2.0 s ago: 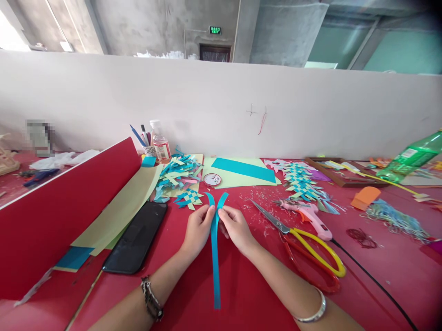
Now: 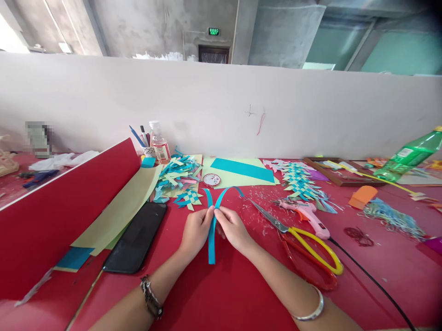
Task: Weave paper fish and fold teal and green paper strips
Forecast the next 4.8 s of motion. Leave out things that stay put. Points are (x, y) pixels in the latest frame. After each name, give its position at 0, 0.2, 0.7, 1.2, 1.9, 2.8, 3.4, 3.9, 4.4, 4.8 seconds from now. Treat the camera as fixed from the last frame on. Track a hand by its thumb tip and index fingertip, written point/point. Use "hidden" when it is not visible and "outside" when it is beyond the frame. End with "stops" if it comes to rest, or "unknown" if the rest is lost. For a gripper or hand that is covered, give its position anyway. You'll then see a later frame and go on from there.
narrow teal paper strip: (211, 205) (207, 200) (211, 195) (214, 192) (213, 190) (206, 189) (199, 182) (207, 207) (221, 224) (224, 172)
narrow teal paper strip: (218, 202) (221, 199) (229, 199) (230, 192) (226, 186) (224, 187) (233, 179) (216, 198) (229, 203) (221, 156)
left hand: (215, 208)/(214, 226) (214, 206)/(214, 224) (214, 208)/(212, 223) (216, 209)/(217, 222) (219, 210)/(219, 223) (218, 210)/(217, 225) (212, 204)/(210, 216) (217, 209)/(213, 224) (230, 222)/(225, 241) (220, 214)/(223, 226)
right hand: (215, 209)/(218, 222) (217, 208)/(222, 221) (218, 208)/(221, 222) (219, 206)/(223, 220) (222, 205)/(224, 220) (222, 205)/(224, 220) (229, 199)/(232, 216) (216, 211)/(220, 219) (217, 196)/(214, 194) (211, 147)/(205, 151)

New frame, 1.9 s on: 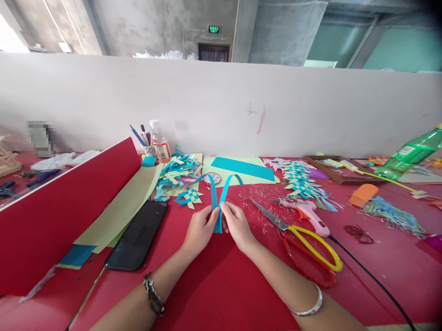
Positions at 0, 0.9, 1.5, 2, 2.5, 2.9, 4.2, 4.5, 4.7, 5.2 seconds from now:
narrow teal paper strip: (213, 188) (207, 187) (199, 180) (207, 206) (222, 222) (224, 170) (214, 186) stops
narrow teal paper strip: (227, 185) (225, 185) (233, 178) (216, 197) (229, 202) (221, 156) (220, 174) stops
wide teal paper sheet: (244, 168) (244, 168) (244, 168) (244, 168) (244, 168) (244, 168) (237, 166) (244, 158) (250, 152) (221, 206)
left hand: (219, 208)/(220, 221) (219, 208)/(217, 223) (212, 202)/(210, 215) (217, 207)/(214, 222) (231, 220)/(225, 238) (221, 212)/(223, 224) (224, 230)/(222, 237) (224, 231)/(222, 237) (224, 229)/(222, 235) (212, 241)/(223, 215)
right hand: (222, 203)/(225, 218) (222, 203)/(224, 218) (229, 198)/(232, 214) (216, 209)/(220, 218) (217, 194)/(214, 192) (211, 145)/(206, 149) (241, 173)/(247, 159) unknown

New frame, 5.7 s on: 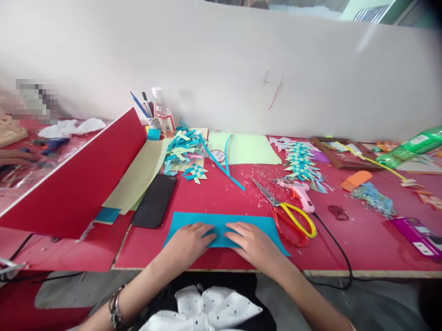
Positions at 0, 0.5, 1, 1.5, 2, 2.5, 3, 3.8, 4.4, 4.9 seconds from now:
wide teal paper sheet: (222, 230) (219, 225) (222, 227) (231, 224) (230, 222) (232, 222) (238, 223) (222, 220) (214, 224) (214, 225)
left hand: (209, 240)/(216, 237) (202, 222)/(202, 215) (201, 222)/(195, 223) (191, 205)/(191, 195) (191, 206)/(188, 217) (192, 201)/(184, 217) (189, 203)/(186, 205) (195, 207)/(193, 206) (197, 214)/(193, 221) (202, 217)/(200, 218)
right hand: (233, 243)/(225, 235) (227, 220)/(228, 217) (229, 218)/(230, 221) (219, 215)/(220, 220) (214, 208)/(215, 216) (217, 204)/(216, 212) (215, 207)/(218, 213) (217, 211)/(224, 214) (226, 215)/(232, 219) (223, 215)/(229, 219)

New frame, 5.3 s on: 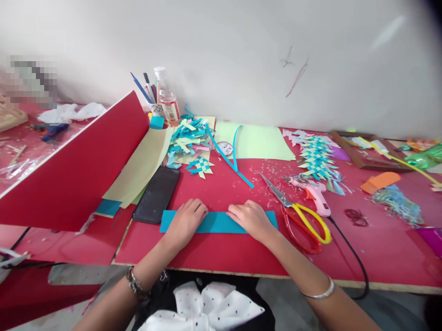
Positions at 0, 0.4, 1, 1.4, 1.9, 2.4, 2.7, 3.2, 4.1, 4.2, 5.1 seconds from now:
left hand: (207, 213)/(205, 216) (216, 237)/(227, 224) (201, 267)/(220, 235) (201, 269)/(221, 235) (175, 265)/(190, 231) (173, 244)/(178, 234) (208, 270)/(217, 235) (215, 271)/(221, 233) (213, 267)/(220, 233) (213, 267)/(220, 233) (223, 215)/(217, 218)
right hand: (228, 212)/(233, 216) (229, 212)/(234, 216) (228, 212)/(233, 215) (230, 214)/(234, 216) (230, 215)/(235, 217) (230, 214)/(235, 216) (231, 214)/(235, 216) (253, 213)/(258, 217) (256, 250)/(245, 233) (263, 250)/(251, 233) (233, 217)/(232, 220)

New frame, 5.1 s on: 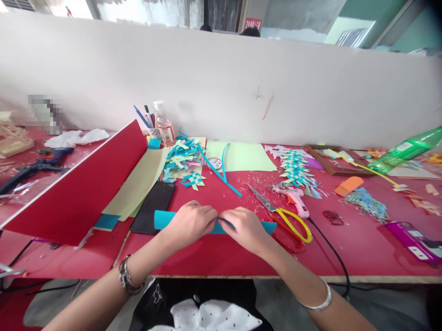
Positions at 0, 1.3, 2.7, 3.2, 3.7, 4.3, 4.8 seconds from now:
wide teal paper sheet: (216, 225) (197, 215) (182, 220) (205, 225) (209, 214) (204, 240) (214, 230)
left hand: (213, 219)/(208, 223) (172, 200)/(167, 208) (173, 209)/(172, 215) (203, 214)/(201, 218) (166, 198)/(162, 203) (216, 214)/(217, 219) (213, 218)/(205, 227)
right hand: (222, 220)/(222, 224) (231, 204)/(234, 213) (262, 201)/(262, 207) (216, 215)/(217, 219) (246, 205)/(251, 215) (232, 211)/(232, 219) (222, 216)/(224, 225)

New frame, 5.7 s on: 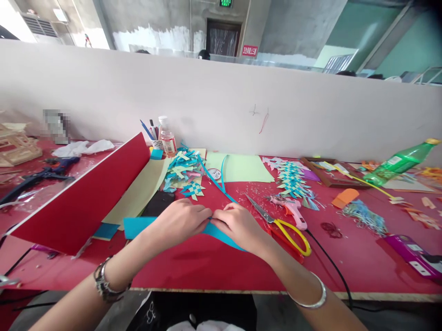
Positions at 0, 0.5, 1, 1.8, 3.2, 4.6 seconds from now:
wide teal paper sheet: (204, 227) (239, 213) (223, 221) (217, 233) (219, 274) (231, 280)
left hand: (205, 218)/(200, 224) (165, 187)/(162, 193) (193, 184)/(199, 188) (201, 204)/(206, 209) (233, 235)/(214, 241) (219, 206)/(220, 204)
right hand: (212, 218)/(216, 226) (254, 211)/(255, 221) (235, 222)/(236, 232) (229, 235)/(226, 240) (233, 214)/(227, 212) (225, 208)/(224, 207)

